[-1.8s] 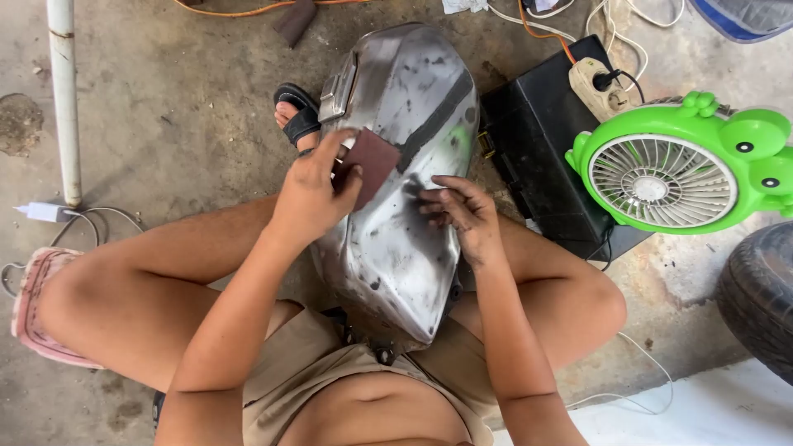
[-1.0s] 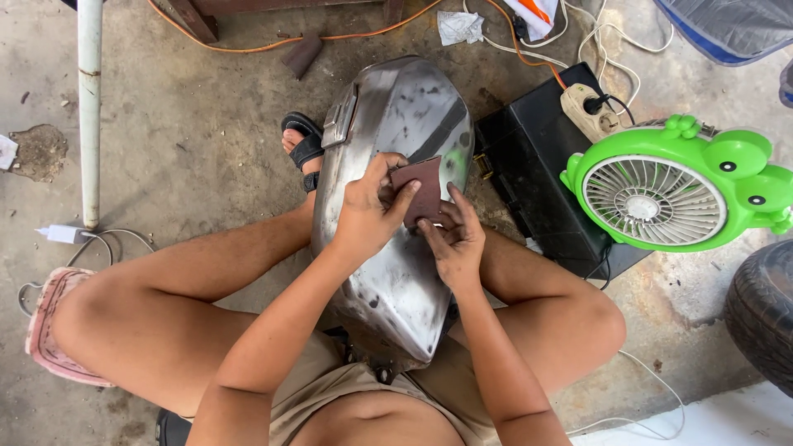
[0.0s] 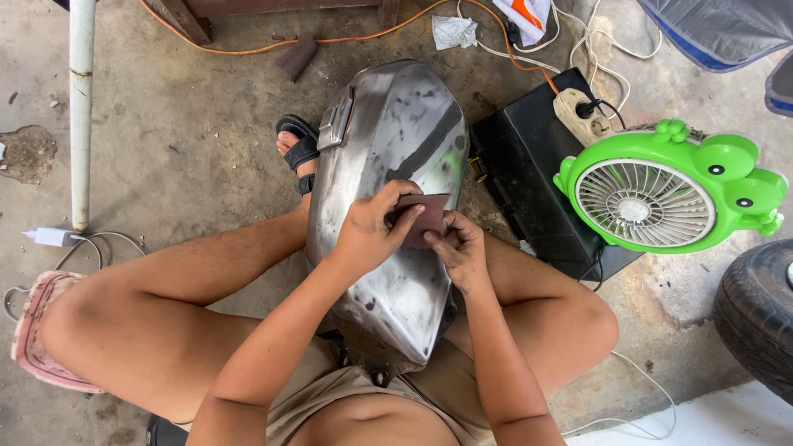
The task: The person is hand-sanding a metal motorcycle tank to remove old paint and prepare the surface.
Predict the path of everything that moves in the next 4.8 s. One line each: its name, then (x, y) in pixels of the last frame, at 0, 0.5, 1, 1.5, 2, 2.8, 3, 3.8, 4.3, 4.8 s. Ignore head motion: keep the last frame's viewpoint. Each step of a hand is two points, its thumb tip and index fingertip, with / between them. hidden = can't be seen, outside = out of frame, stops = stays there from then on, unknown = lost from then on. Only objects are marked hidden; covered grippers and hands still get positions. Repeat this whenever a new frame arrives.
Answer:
reddish-brown sandpaper piece: (425, 216) (424, 205) (412, 180) (403, 161) (436, 122) (393, 179) (417, 156) (413, 120) (413, 143) (391, 181)
bare metal motorcycle fuel tank: (388, 218) (388, 218) (388, 218) (388, 218) (401, 208) (393, 199) (397, 203) (389, 202) (393, 205) (395, 210)
left hand: (415, 206)/(417, 194) (417, 202)/(416, 186) (421, 186)/(409, 170) (408, 163)/(394, 141) (434, 129)/(431, 104) (401, 184)/(380, 177) (428, 160)/(405, 153) (415, 128)/(404, 114) (422, 146)/(402, 128) (401, 181)/(379, 172)
right hand: (427, 232)/(437, 233) (433, 222)/(435, 228) (414, 214)/(434, 225) (419, 199)/(430, 216) (458, 189)/(464, 206) (468, 181)/(472, 204) (469, 180)/(474, 203) (482, 185)/(488, 204) (474, 186)/(480, 208) (462, 189)/(469, 212)

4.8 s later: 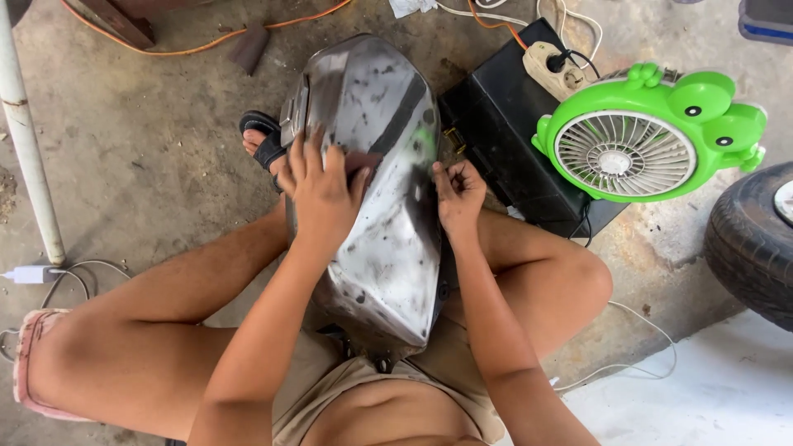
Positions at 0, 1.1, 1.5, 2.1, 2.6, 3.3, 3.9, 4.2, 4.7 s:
reddish-brown sandpaper piece: (357, 168) (345, 199) (352, 205) (363, 141) (338, 195) (361, 183) (356, 174) (362, 173) (371, 151)
bare metal motorcycle fuel tank: (368, 197) (368, 201) (363, 214) (362, 215) (357, 205) (351, 204) (359, 206) (368, 214) (380, 216)
left hand: (368, 167)/(342, 161) (355, 194)/(324, 186) (363, 205)/(334, 193) (385, 154)/(343, 134) (360, 200)/(323, 186) (381, 195)/(347, 177) (378, 180)/(341, 159) (383, 179)/(347, 155) (391, 161)/(354, 132)
right hand: (436, 163)/(446, 186) (420, 170)/(446, 163) (406, 191)/(436, 173) (409, 181)/(437, 170) (396, 191)/(429, 178) (414, 187)/(438, 180) (414, 182)/(441, 174) (414, 189)/(440, 173) (411, 207)/(435, 188)

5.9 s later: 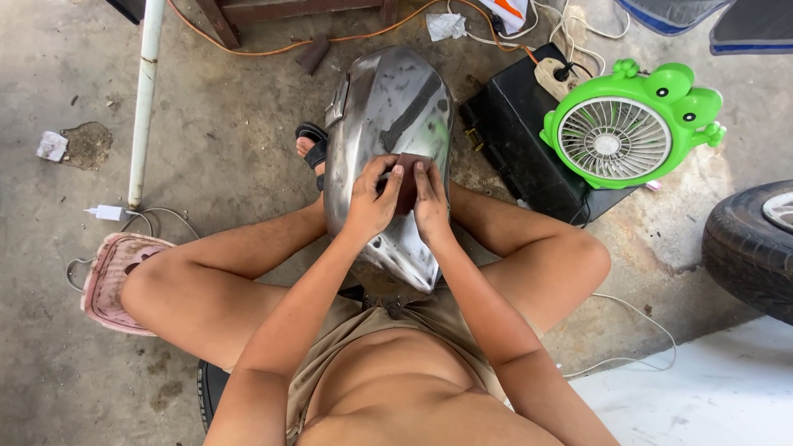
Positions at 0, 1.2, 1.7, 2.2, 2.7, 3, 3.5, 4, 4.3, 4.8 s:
reddish-brown sandpaper piece: (408, 177) (419, 112) (419, 111) (424, 111) (432, 100) (393, 142) (409, 128) (415, 118) (395, 153) (390, 154)
left hand: (400, 165)/(404, 164) (354, 145)/(351, 129) (356, 145)/(354, 130) (356, 147)/(349, 128) (359, 151)/(346, 126) (358, 145)/(346, 124) (360, 147)/(351, 131) stops
right hand: (419, 183)/(418, 167) (393, 105)/(426, 106) (395, 105)/(428, 105) (402, 104)/(433, 102) (413, 94)/(438, 95) (369, 137)/(398, 136) (382, 118)/(411, 126) (390, 109)/(417, 115) (370, 146)/(397, 151) (365, 150)/(392, 151)

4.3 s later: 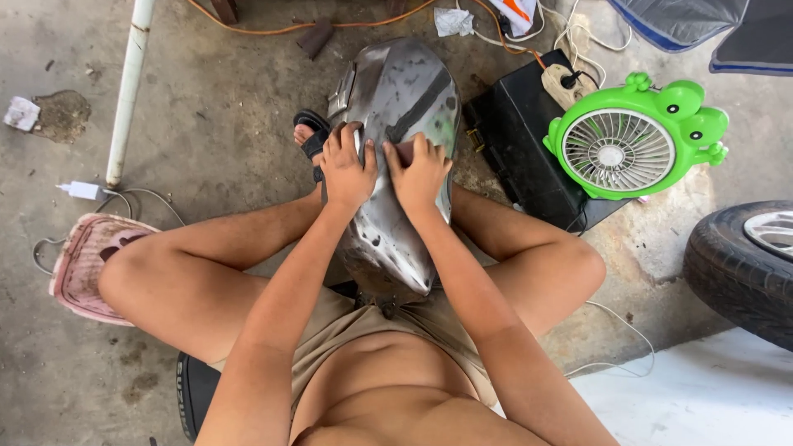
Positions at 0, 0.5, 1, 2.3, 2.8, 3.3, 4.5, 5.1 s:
reddish-brown sandpaper piece: (406, 152) (401, 153) (403, 150) (420, 118) (418, 109) (444, 152) (437, 167) (402, 126)
bare metal motorcycle fuel tank: (393, 171) (392, 172) (391, 171) (393, 172) (392, 172) (406, 179) (411, 177) (383, 174)
left hand: (370, 142)/(362, 123) (369, 143)/(361, 125) (368, 145)/(362, 127) (361, 135)/(361, 124) (362, 136)/(361, 124) (362, 177)/(342, 162) (361, 178)/(337, 158) (346, 155)/(339, 139)
right hand: (381, 144)/(408, 150) (376, 147)/(404, 150) (379, 141)/(405, 146) (397, 112)/(423, 117) (393, 103)/(419, 101) (446, 166)/(442, 144) (431, 183)/(424, 160) (362, 149)/(383, 108)

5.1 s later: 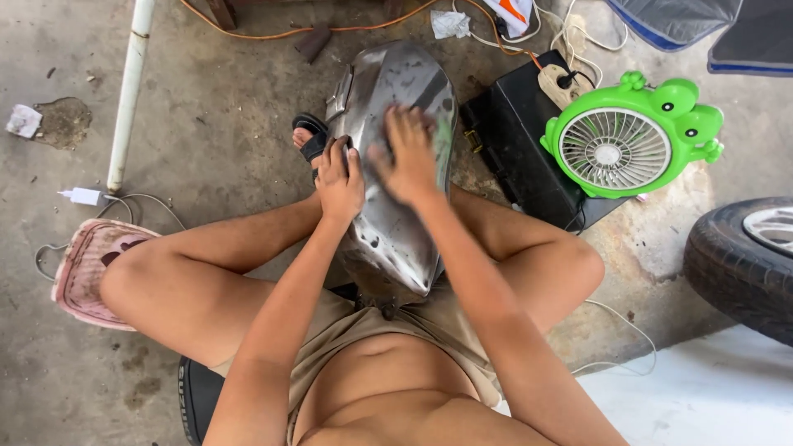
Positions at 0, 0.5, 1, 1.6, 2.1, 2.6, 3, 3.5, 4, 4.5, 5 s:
reddish-brown sandpaper piece: (409, 125) (436, 84) (431, 68) (424, 78) (420, 71) (420, 94) (392, 151) (402, 155) (419, 112) (436, 91) (421, 100)
right hand: (370, 148)/(390, 107) (412, 86)/(438, 64) (412, 63)/(424, 53) (407, 81)/(418, 63) (402, 67)/(414, 58) (398, 101)/(410, 80) (369, 179)/(380, 142) (359, 183)/(384, 141) (390, 115)/(410, 95) (417, 90)/(434, 76) (395, 109)/(411, 87)

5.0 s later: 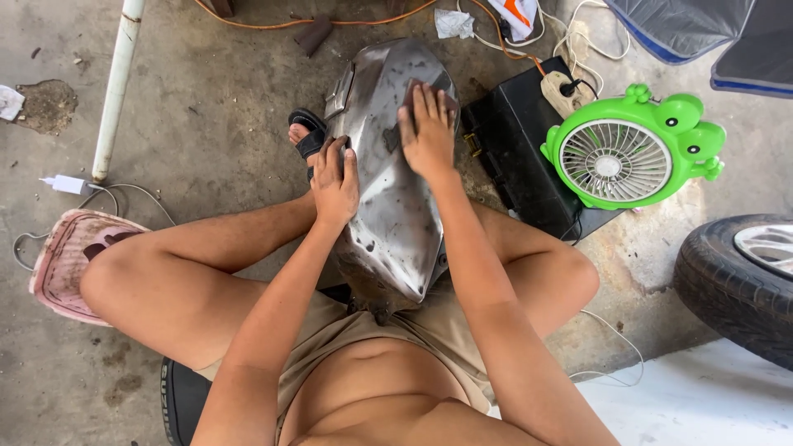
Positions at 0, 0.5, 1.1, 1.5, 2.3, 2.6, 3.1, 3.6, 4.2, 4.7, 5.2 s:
reddish-brown sandpaper piece: (426, 102) (408, 116) (404, 109) (396, 161) (415, 118) (409, 144) (409, 152) (411, 139) (419, 131) (440, 104) (442, 93)
right hand: (399, 111)/(415, 88) (376, 131)/(389, 101) (370, 128)/(384, 100) (364, 187)/(377, 149) (379, 129)/(399, 103) (374, 164)/(392, 130) (377, 175)/(395, 139) (369, 160)/(396, 122) (373, 150)/(405, 114) (400, 103)/(435, 80) (411, 86)/(435, 73)

